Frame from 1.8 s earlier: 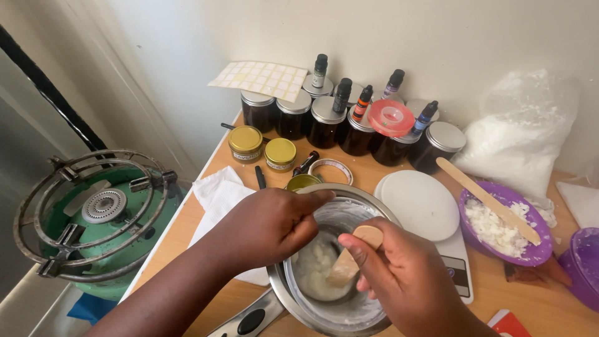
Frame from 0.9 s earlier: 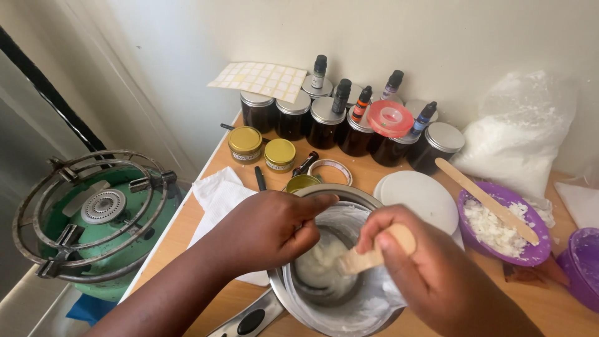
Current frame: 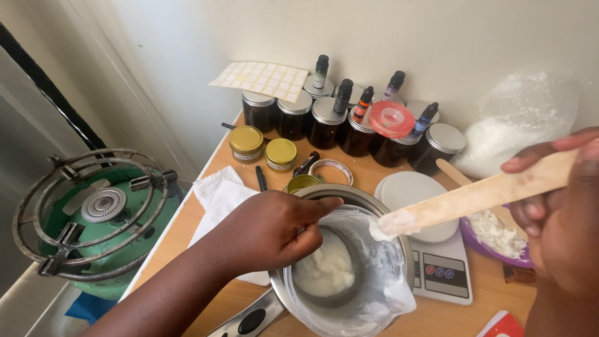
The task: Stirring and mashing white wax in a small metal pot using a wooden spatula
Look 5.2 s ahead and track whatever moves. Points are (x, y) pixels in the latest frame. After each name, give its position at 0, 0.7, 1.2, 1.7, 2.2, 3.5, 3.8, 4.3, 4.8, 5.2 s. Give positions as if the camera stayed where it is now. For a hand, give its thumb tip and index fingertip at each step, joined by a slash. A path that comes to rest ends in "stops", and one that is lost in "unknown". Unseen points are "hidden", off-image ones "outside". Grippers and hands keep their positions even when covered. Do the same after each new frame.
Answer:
wooden spatula: (487, 194) (404, 200) (486, 180) (487, 211) (455, 201) (463, 207) (450, 207) (442, 229) (436, 219) (412, 234)
clear plastic jug: (344, 271) (345, 270) (344, 270) (344, 257) (345, 259) (343, 265) (344, 267) (343, 262) stops
left hand: (307, 230)/(341, 207) (305, 227)/(340, 206) (305, 228)/(339, 207) (306, 214)/(329, 202) (311, 220)/(334, 207) (308, 222)/(335, 206) (311, 221)/(336, 205) (306, 218)/(332, 205) (311, 220)/(336, 202) (308, 219)/(327, 214)
right hand: (594, 148)/(559, 149) (442, 165)/(434, 166) (560, 148)/(530, 153) (553, 178)/(537, 176) (490, 182)/(503, 176) (497, 174)/(471, 197) (495, 194)/(491, 180) (467, 204)/(469, 198) (472, 199)/(470, 193) (425, 212)/(426, 203)

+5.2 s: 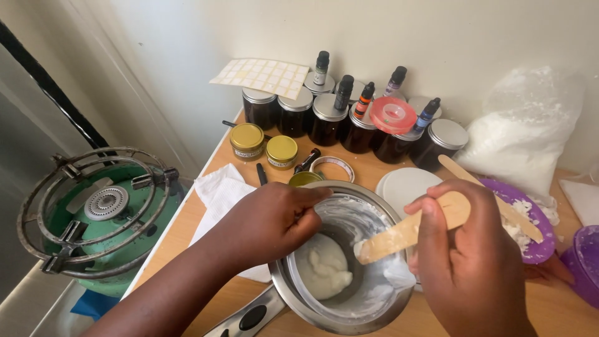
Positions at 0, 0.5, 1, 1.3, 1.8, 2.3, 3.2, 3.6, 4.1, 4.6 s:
wooden spatula: (414, 230) (387, 217) (368, 266) (371, 240) (393, 232) (368, 237) (454, 188) (485, 200) (489, 212) (483, 214)
left hand: (309, 216)/(328, 211) (311, 220)/(337, 208) (309, 222)/(341, 201) (307, 224)/(339, 199) (310, 223)/(339, 201) (310, 221)/(339, 202) (306, 226)/(341, 205) (308, 225)/(340, 204) (312, 222)/(337, 209) (311, 221)/(337, 212)
right hand: (428, 208)/(428, 199) (414, 223)/(399, 219) (375, 260)/(356, 262) (377, 245)/(366, 239) (419, 212)/(398, 211) (376, 247)/(356, 247) (497, 158)/(484, 165) (593, 173)/(560, 162) (588, 207)/(553, 199) (589, 199)/(550, 194)

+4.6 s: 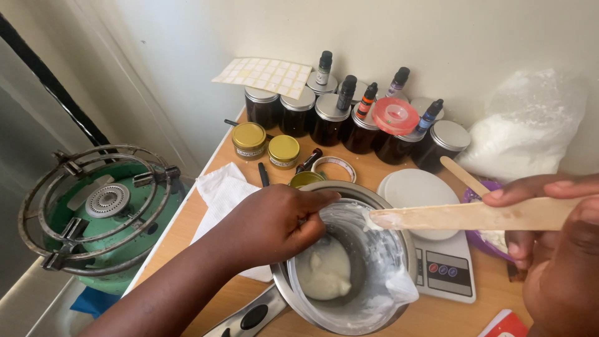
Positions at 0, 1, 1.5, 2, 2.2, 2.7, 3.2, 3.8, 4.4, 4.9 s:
wooden spatula: (487, 216) (391, 242) (481, 250) (424, 240) (446, 253) (473, 240) (461, 248) (477, 230) (387, 236) (464, 247)
left hand: (314, 221)/(340, 213) (314, 223)/(343, 203) (315, 219)/(321, 224) (315, 220)/(321, 225) (316, 221)/(340, 205) (313, 219)/(328, 220) (314, 219)/(336, 210) (314, 218)/(333, 216) (317, 223)/(338, 213) (314, 220)/(337, 214)
right hand: (594, 202)/(554, 197) (402, 248)/(380, 230) (561, 271)/(532, 253) (442, 233)/(418, 223) (463, 257)/(448, 251) (543, 256)/(509, 243) (534, 259)/(494, 246) (592, 255)/(551, 227) (404, 241)/(379, 230) (525, 274)/(495, 245)

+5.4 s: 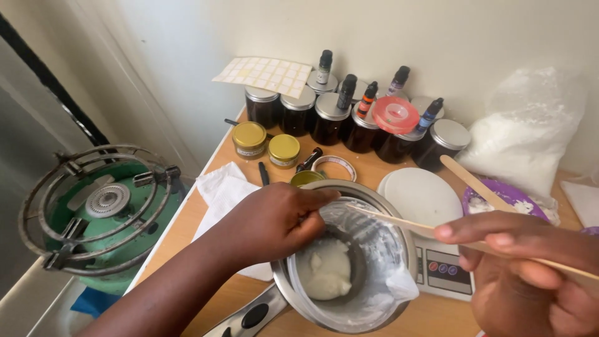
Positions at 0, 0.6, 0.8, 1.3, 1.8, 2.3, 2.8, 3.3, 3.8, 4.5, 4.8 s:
wooden spatula: (468, 242) (458, 245) (375, 239) (410, 239) (440, 226) (443, 225) (430, 215) (421, 219) (393, 204) (436, 216) (443, 207)
left hand: (317, 219)/(339, 210) (316, 218)/(342, 204) (315, 219)/(343, 205) (316, 220)/(323, 222) (314, 218)/(337, 204) (314, 218)/(338, 201) (316, 221)/(306, 225) (317, 221)/(317, 225) (316, 222)/(310, 229) (316, 221)/(306, 225) (316, 220)/(312, 225)
right hand: (549, 280)/(502, 247) (501, 263)/(471, 250) (389, 247)/(363, 235) (438, 246)/(414, 235) (473, 192)/(462, 193) (462, 207)/(464, 193) (448, 196)/(459, 188) (440, 200)/(445, 192) (410, 189)/(410, 187) (455, 205)/(464, 192) (460, 201)/(467, 188)

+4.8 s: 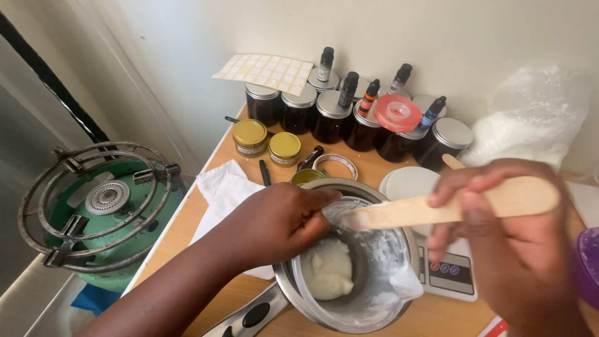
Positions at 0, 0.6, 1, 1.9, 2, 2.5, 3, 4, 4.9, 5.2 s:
wooden spatula: (451, 208) (398, 209) (417, 237) (406, 222) (426, 213) (403, 201) (481, 178) (470, 195) (452, 210) (430, 235)
left hand: (320, 220)/(316, 225) (318, 220)/(339, 215) (316, 217)/(316, 222) (314, 217)/(342, 206) (315, 218)/(343, 204) (313, 222)/(345, 213) (313, 222)/(342, 204) (317, 219)/(318, 227) (316, 220)/(333, 219) (316, 219)/(333, 218)
right hand: (469, 202)/(475, 189) (419, 207)/(417, 201) (426, 224)/(431, 212) (429, 216)/(418, 209) (454, 199)/(454, 188) (424, 173)/(418, 173) (531, 153)/(523, 151) (519, 176)/(511, 166) (489, 195)/(486, 183) (459, 236)/(438, 234)

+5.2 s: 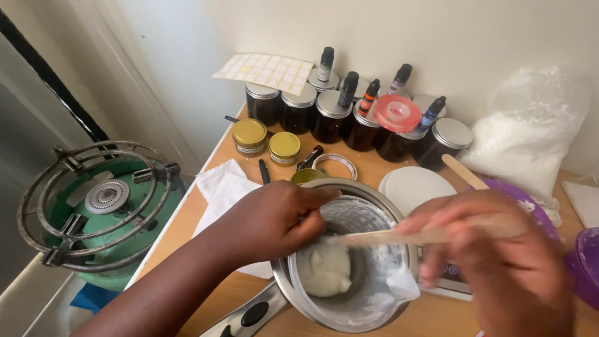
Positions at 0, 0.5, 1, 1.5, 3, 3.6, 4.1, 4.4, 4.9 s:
wooden spatula: (429, 234) (379, 265) (373, 252) (382, 239) (380, 236) (368, 236) (374, 238) (365, 252) (367, 253)
left hand: (316, 218)/(332, 217) (317, 222)/(344, 199) stops
right hand: (458, 235)/(437, 233) (389, 257)/(374, 268) (365, 241)/(371, 254) (376, 230)/(392, 242) (375, 231)/(388, 233) (367, 239)/(374, 240) (376, 237)/(386, 243) (358, 250)/(364, 259) (358, 252)/(364, 252)

